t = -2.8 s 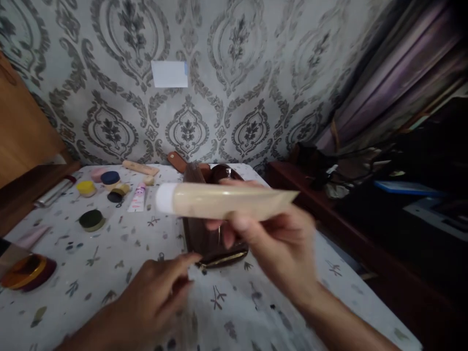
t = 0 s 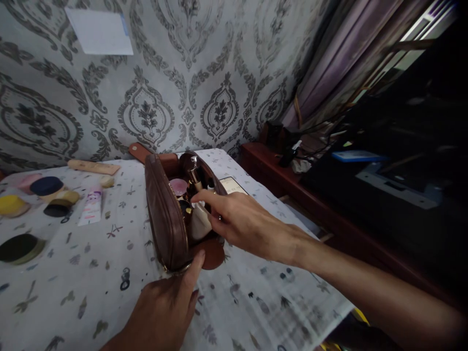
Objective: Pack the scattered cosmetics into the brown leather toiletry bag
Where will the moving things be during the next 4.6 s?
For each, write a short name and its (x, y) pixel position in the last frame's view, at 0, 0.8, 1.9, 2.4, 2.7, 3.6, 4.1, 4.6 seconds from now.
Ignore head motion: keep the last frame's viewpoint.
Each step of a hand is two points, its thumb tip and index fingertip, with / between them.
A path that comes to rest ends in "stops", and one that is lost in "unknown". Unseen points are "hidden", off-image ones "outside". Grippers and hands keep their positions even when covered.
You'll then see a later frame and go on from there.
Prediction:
beige cosmetic tube with white cap: (200, 223) (201, 226) (198, 222) (196, 225) (198, 227) (199, 220) (189, 225) (186, 234)
left hand: (192, 286)/(205, 249) (189, 285)/(204, 250) (187, 288)/(202, 251) (190, 286)/(203, 251) (198, 292)/(206, 251) (189, 288)/(196, 248) (126, 295)/(142, 267) (22, 262)/(18, 236)
right hand: (214, 216)/(193, 206) (210, 215)/(211, 226) (214, 216)/(217, 227) (211, 215)/(198, 216) (210, 215)/(204, 220) (208, 229)/(213, 238) (195, 248)/(181, 242) outside

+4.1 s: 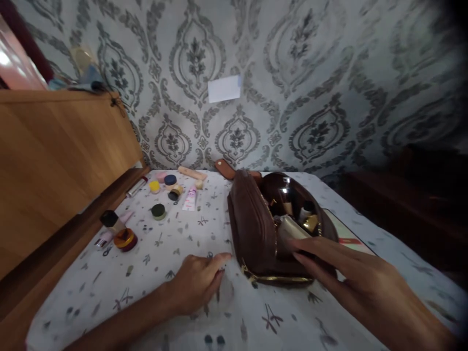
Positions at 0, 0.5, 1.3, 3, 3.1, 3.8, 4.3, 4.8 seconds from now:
beige cosmetic tube with white cap: (292, 235) (288, 241) (288, 241) hidden hidden (278, 220) (281, 221) hidden
left hand: (220, 269)/(231, 256) (161, 219)/(162, 204) (161, 220)/(158, 206) unknown
right hand: (302, 255)/(285, 245) (238, 297)/(223, 292) (190, 272)/(186, 279) (286, 217)/(274, 215) (286, 216)/(273, 213) (284, 215)/(275, 221) (285, 211)/(276, 216) (221, 271)/(214, 282)

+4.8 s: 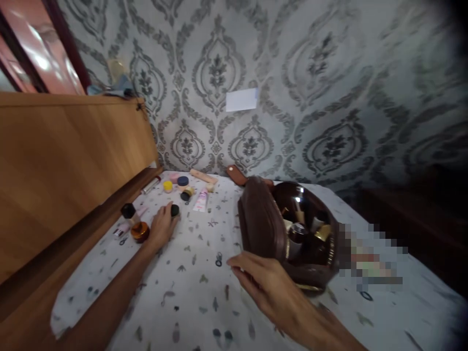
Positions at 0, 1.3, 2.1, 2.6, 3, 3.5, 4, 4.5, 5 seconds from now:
glass foundation bottle: (133, 220) (209, 257) (213, 266) (214, 265) (217, 266) (217, 270) (218, 266) (222, 262) (228, 282)
black square bottle cap: (128, 211) (197, 238) (194, 233) (200, 238) (202, 243) (205, 251) (207, 248) (218, 243) (229, 265)
left hand: (177, 216)/(174, 203) (203, 237)/(201, 235) (192, 223)/(201, 229) (201, 232)/(205, 232) (208, 241)/(209, 239) (212, 250)/(210, 251) (214, 253)/(212, 250) (223, 269)/(225, 263) (227, 282)/(225, 279)
right hand: (237, 267)/(228, 278) (212, 268)/(209, 254) (207, 270)/(210, 274) (209, 268)/(213, 275) (212, 268)/(216, 278) (212, 271)/(217, 283) (213, 271)/(215, 276) (225, 262)/(219, 260) (225, 280)/(224, 265)

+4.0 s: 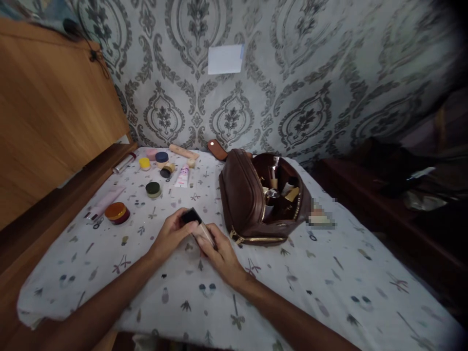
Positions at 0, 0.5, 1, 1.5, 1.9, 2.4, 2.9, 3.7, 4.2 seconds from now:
glass foundation bottle: (203, 233) (207, 229) (213, 244) (222, 261) (308, 237) (293, 196) (295, 186) hidden hidden
black square bottle cap: (192, 218) (203, 212) (214, 230) (231, 257) (363, 231) (322, 191) (326, 176) (277, 213) (272, 208)
left hand: (199, 222)/(197, 220) (208, 234)/(210, 229) (212, 245)/(210, 242) (224, 267)/(223, 261) (244, 254)/(257, 242) (261, 247)/(271, 215) (270, 252)/(282, 221) (265, 250)/(282, 226) (266, 250)/(282, 224)
right hand: (199, 237)/(201, 241) (210, 228)/(204, 228) (211, 243)/(209, 230) (231, 272)/(224, 256) (340, 243)/(322, 225) (313, 200)/(301, 188) (312, 184)/(302, 178) (288, 210)/(276, 213) (279, 211)/(271, 209)

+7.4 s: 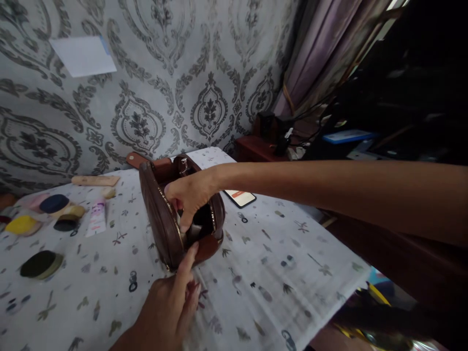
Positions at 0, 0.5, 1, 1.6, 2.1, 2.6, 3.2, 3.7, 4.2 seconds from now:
left hand: (194, 284)/(196, 241) (176, 251)/(188, 235) (178, 227)/(179, 182) (176, 234)/(181, 185) (173, 231)/(179, 188) (173, 230)/(180, 187) (173, 231)/(175, 188) stops
right hand: (185, 231)/(177, 223) (190, 233)/(177, 224) (192, 232)/(178, 220) (200, 230)/(175, 217) (201, 222)/(199, 220) (197, 229)/(189, 223) (193, 230)/(190, 223) (187, 235)/(190, 223) unknown

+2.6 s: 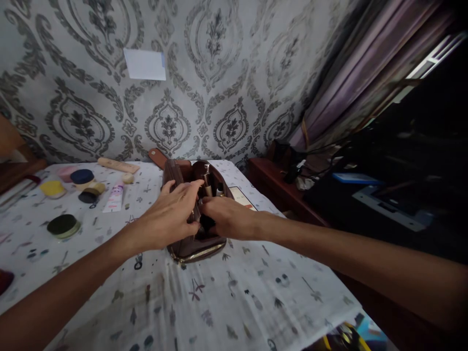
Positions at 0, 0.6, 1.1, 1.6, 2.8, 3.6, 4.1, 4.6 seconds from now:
left hand: (194, 219)/(207, 185) (194, 220)/(203, 185) (194, 220)/(202, 186) (193, 220)/(201, 186) (197, 220)/(208, 185) (204, 221)/(219, 185) stops
right hand: (211, 226)/(203, 219) (207, 225)/(204, 219) (201, 229)/(203, 219) unknown

